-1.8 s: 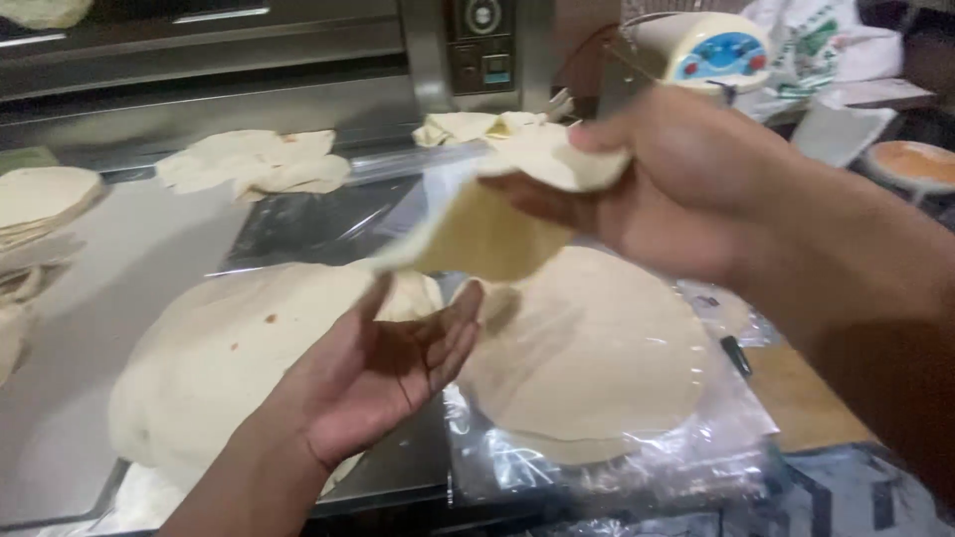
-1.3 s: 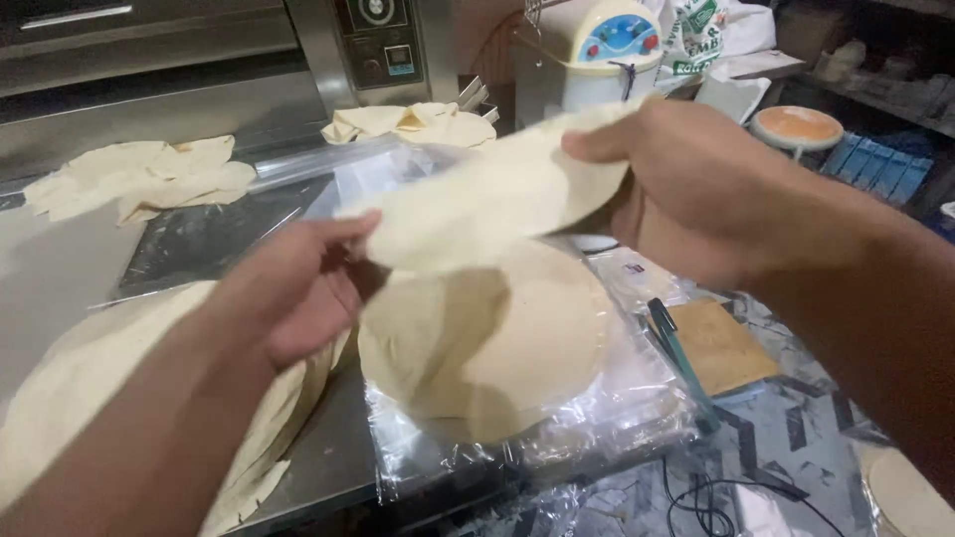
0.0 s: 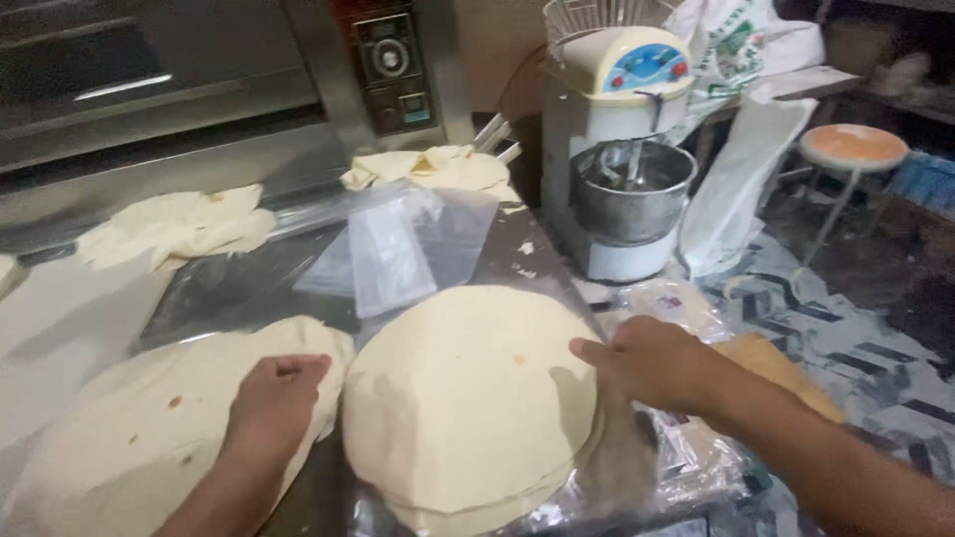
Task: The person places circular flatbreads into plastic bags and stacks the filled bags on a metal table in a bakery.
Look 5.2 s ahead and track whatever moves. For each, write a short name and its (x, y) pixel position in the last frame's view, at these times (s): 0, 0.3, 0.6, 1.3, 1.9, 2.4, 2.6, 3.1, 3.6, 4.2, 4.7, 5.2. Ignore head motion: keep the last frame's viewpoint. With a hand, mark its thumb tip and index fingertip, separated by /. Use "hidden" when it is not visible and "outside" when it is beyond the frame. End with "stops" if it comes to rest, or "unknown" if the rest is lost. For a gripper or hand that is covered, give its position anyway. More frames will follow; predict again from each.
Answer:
clear plastic sheet: hidden hidden (356, 281) (319, 241) (289, 393) (263, 466) (245, 486) outside (131, 529) (179, 536) outside (83, 452)
clear plastic zip bag: hidden hidden hidden (345, 256) (271, 408) (260, 441) (233, 446) (256, 451) (286, 426) (347, 411) (270, 234) (343, 245)
left hand: (326, 359)/(314, 369) (360, 306)/(358, 311) (363, 302)/(338, 305) (352, 205)/(370, 223) (321, 386)/(355, 377) (254, 516)/(270, 524) (173, 523)/outside outside outside outside outside outside/(40, 497)
right hand: (573, 344)/(624, 390) (600, 351)/(623, 397) (672, 389)/(688, 436) (625, 362)/(636, 408) (449, 296)/(426, 392) (346, 373)/(354, 415) (332, 352)/(310, 375) (325, 370)/(386, 302) (343, 335)/(375, 314) (340, 331)/(365, 322) (279, 125)/(276, 145) (345, 260)/(379, 267)

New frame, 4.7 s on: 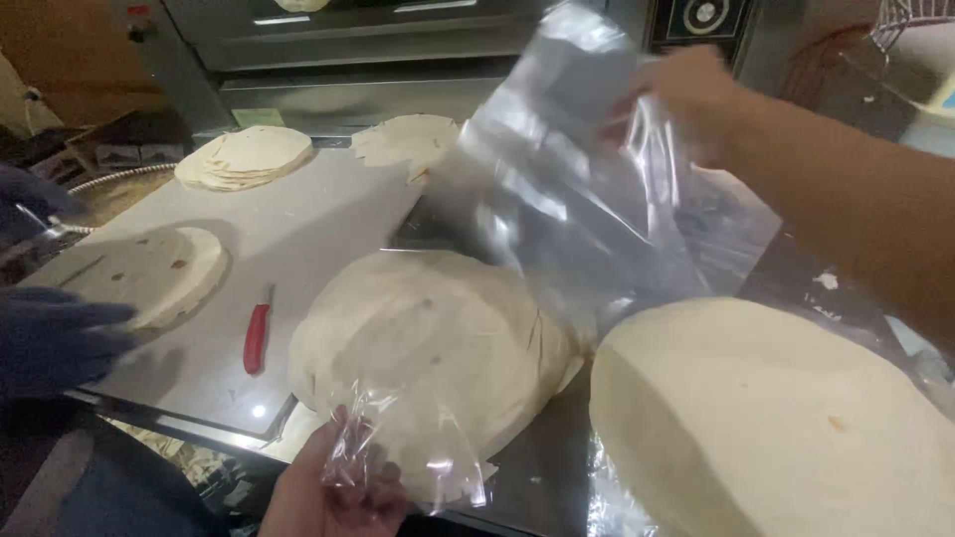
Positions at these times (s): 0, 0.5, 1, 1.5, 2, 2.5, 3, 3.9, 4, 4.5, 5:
clear plastic sheet: (403, 433) (418, 338) (456, 303) (492, 325) (484, 318) (463, 311) (311, 316) (466, 217) (440, 189) (464, 391) (461, 392)
clear plastic zip bag: (567, 186) (636, 218) stops
left hand: (342, 415)/(370, 431) (360, 357)/(388, 363) (460, 309)/(477, 333) (495, 324)/(493, 332) (445, 326)/(478, 327) (407, 355)/(404, 350) (272, 315)/(272, 330) (428, 172)/(457, 187) (370, 125)/(415, 156) (441, 310)/(459, 352) (380, 315)/(446, 338)
right hand: (628, 78)/(608, 97) (627, 234)/(648, 250) (577, 311)/(553, 317) (546, 294)/(531, 299) (477, 317)/(474, 323) (536, 288)/(535, 299) (783, 239)/(773, 237) (639, 240)/(621, 269) (616, 301)/(602, 320) (500, 55)/(500, 80) (527, 193)/(565, 120)

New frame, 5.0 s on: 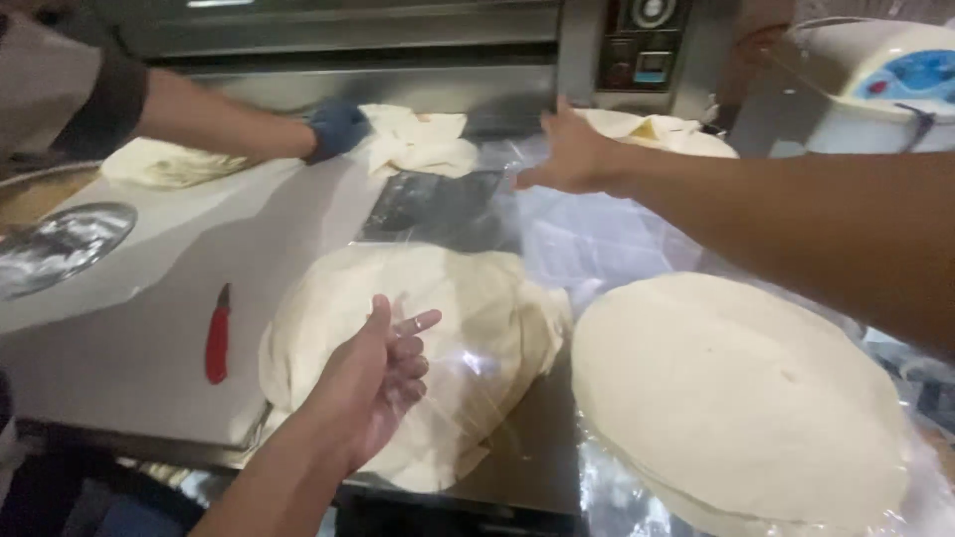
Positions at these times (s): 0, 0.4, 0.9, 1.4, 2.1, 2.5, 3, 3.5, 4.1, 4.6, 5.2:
round flatbread with brown spots: (380, 321) (380, 321) (380, 321) (380, 321) (380, 321) (380, 321) (380, 321) (380, 321) (380, 321) (380, 321) (405, 301)
clear plastic sheet: (455, 373) (502, 351) (634, 404) (671, 403) (722, 359) (719, 405) (713, 429) (707, 425) (708, 390) stops
left hand: (377, 299)/(440, 322) (437, 307)/(515, 326) (574, 336)/(598, 375) (590, 294)/(606, 351) (654, 235)/(651, 291) (668, 325)/(673, 369) (618, 412)/(604, 423) (585, 435)/(571, 443) (420, 413)/(405, 432) (363, 405)/(371, 418) (354, 296)/(372, 321)
right hand: (514, 186)/(549, 118) (594, 208)/(581, 279) (880, 308)/(706, 391) (838, 365)/(786, 389) (947, 330)/(896, 351) (883, 382)/(863, 394) (893, 421)/(895, 441) (916, 477)/(912, 492) (862, 367)/(887, 360) (460, 400)/(476, 389) (389, 327)/(380, 350)

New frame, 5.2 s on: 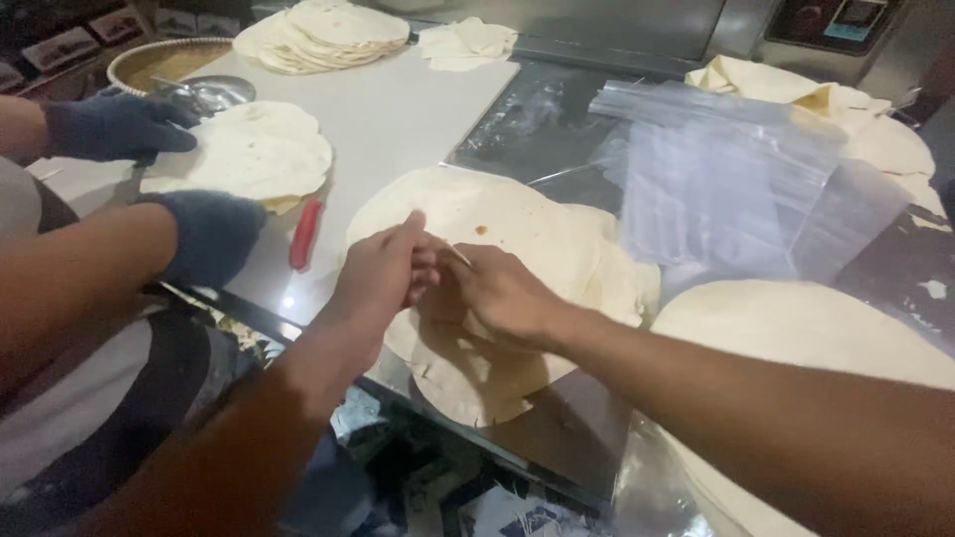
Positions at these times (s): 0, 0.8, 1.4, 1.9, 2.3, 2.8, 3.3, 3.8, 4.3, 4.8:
round flatbread with brown spots: (470, 239) (725, 118) (953, 440) (855, 454) (828, 437) (819, 449) (848, 454) stops
clear plastic sheet: hidden hidden hidden hidden hidden hidden (682, 189) (921, 400) (869, 373) (798, 455)
left hand: (419, 221)/(433, 250) (454, 316)/(382, 268) (785, 349)/(779, 360) (761, 392)/(732, 386) (718, 377)/(682, 376) (641, 290)/(618, 263) (730, 155)/(705, 165) outside (740, 234)/(879, 319) (747, 386)/(735, 398)
right hand: (449, 259)/(436, 282) (844, 13)/(782, 17) outside outside outside outside outside outside/(902, 365) outside outside

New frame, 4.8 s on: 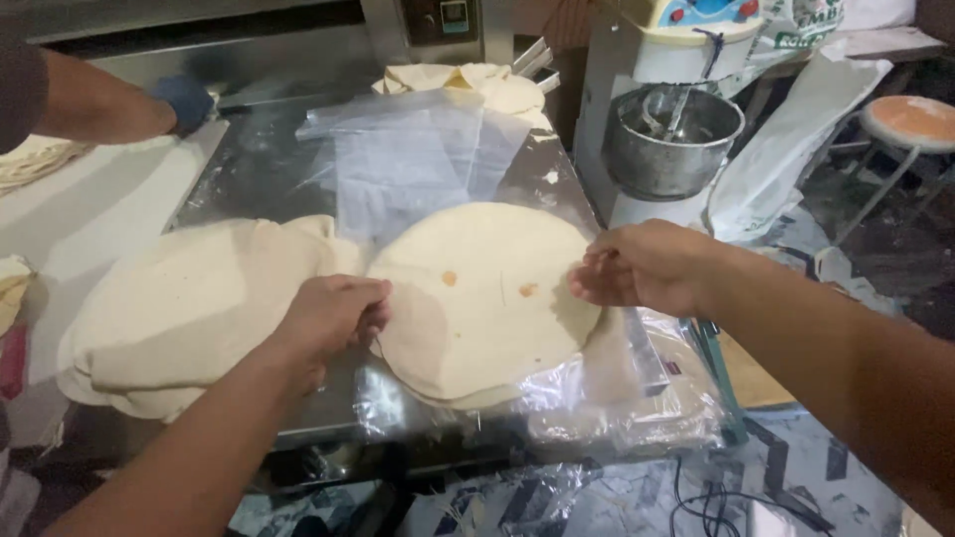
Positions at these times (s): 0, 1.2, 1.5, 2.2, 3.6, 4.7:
round flatbread: (201, 306) (201, 306) (201, 306) (150, 285) (251, 170) (483, 215)
left hand: (387, 288)/(391, 301) (249, 377)/(247, 397) (178, 362)/(181, 401) (145, 298)/(161, 317) (156, 349)/(174, 340) (392, 216)/(400, 221)
right hand: (590, 247)/(588, 264) (588, 251)/(599, 285) (409, 243)/(425, 247) (190, 268)/(212, 278) (249, 120)/(250, 138) (594, 163)/(570, 188)

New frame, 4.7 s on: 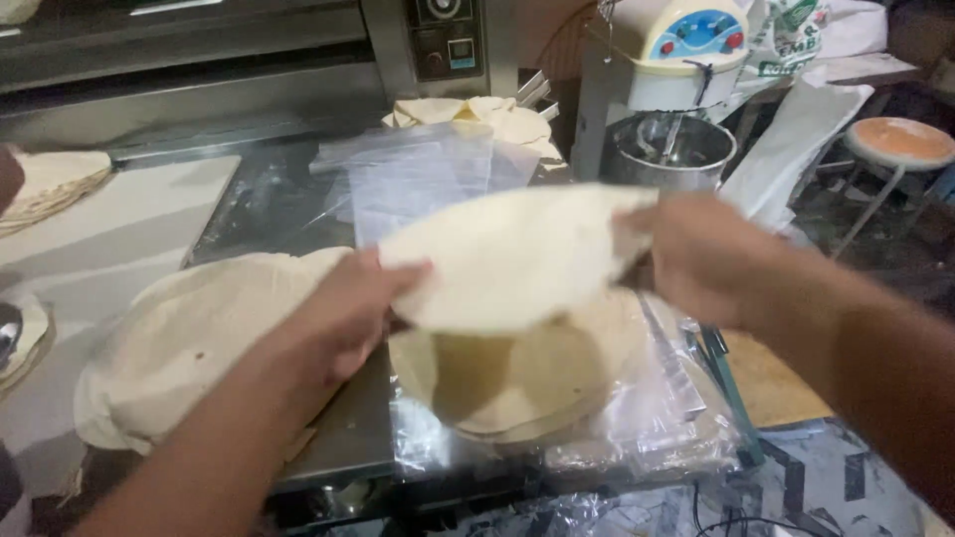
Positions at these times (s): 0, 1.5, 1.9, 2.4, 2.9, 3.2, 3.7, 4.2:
round flatbread: (515, 257) (510, 342) stops
clear plastic sheet: hidden hidden (293, 231) (491, 258) (484, 309) (508, 310) (486, 268) (516, 337)
left hand: (427, 260)/(430, 263) (310, 244)/(260, 226) (279, 231)/(266, 238) (451, 228)/(467, 223) (454, 268)/(477, 227) (376, 234)/(432, 243) (370, 189)/(439, 230) (424, 303)/(423, 301)
right hand: (619, 209)/(594, 229) (551, 311)/(574, 284) (539, 314)/(562, 291) (548, 208)/(524, 286) (549, 241)/(534, 299) (566, 246)/(558, 259) (591, 203)/(559, 194) (602, 248)/(606, 291)

